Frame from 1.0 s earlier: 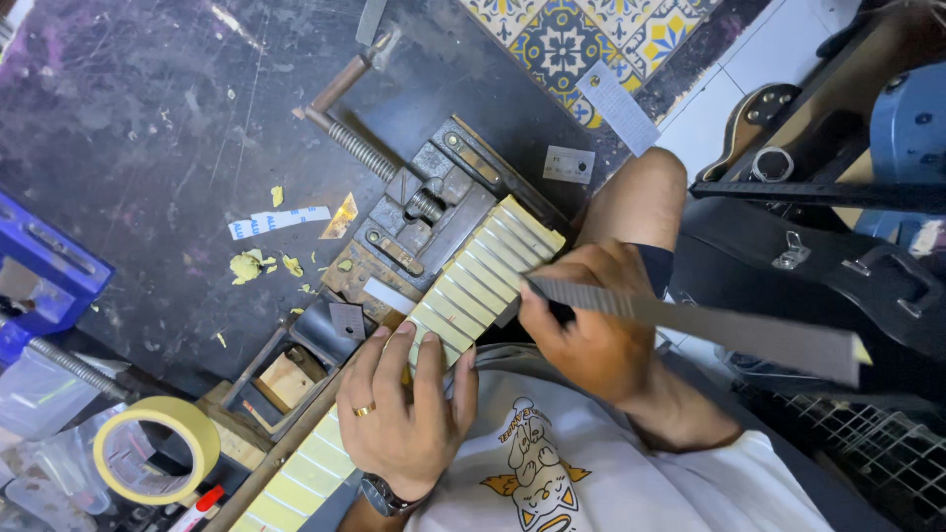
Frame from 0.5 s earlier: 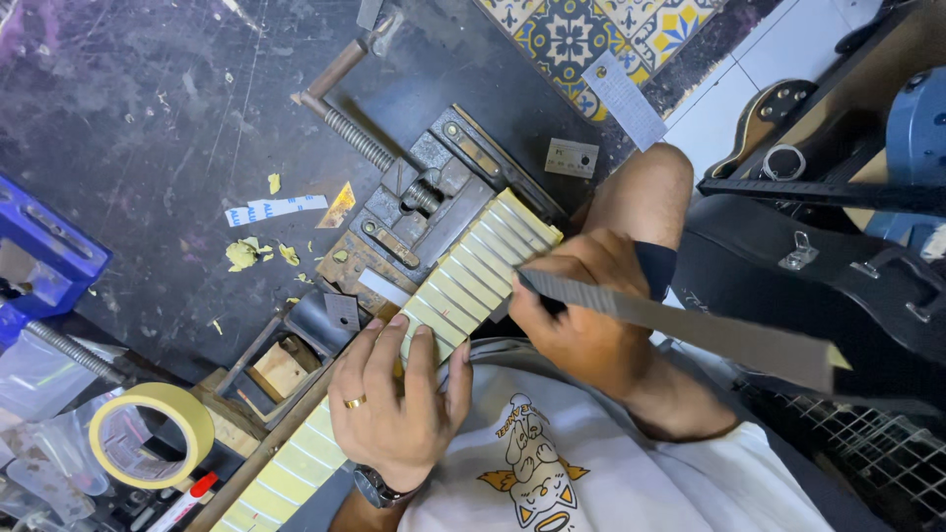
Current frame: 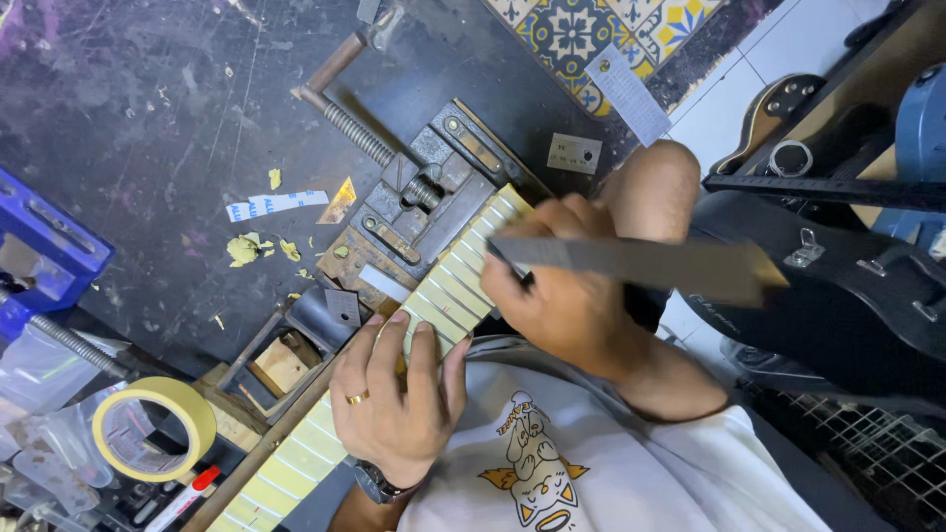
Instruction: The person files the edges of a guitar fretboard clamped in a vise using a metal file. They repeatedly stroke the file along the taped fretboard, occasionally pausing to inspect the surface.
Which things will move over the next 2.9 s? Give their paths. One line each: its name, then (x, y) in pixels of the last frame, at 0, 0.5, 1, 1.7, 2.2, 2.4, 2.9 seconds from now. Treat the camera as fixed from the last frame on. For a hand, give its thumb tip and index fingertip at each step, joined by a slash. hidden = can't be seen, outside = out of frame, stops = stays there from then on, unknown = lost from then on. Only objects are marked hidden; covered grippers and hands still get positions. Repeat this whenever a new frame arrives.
long metal file: (628, 259) (596, 227) (625, 235) (758, 296) (735, 284) (698, 354) (411, 266)
right hand: (502, 237)/(508, 254) (484, 232)/(492, 235) (488, 233)/(494, 240) (581, 290)/(592, 296) (538, 270)/(546, 268) (537, 273)/(542, 270) (469, 222)/(461, 234)

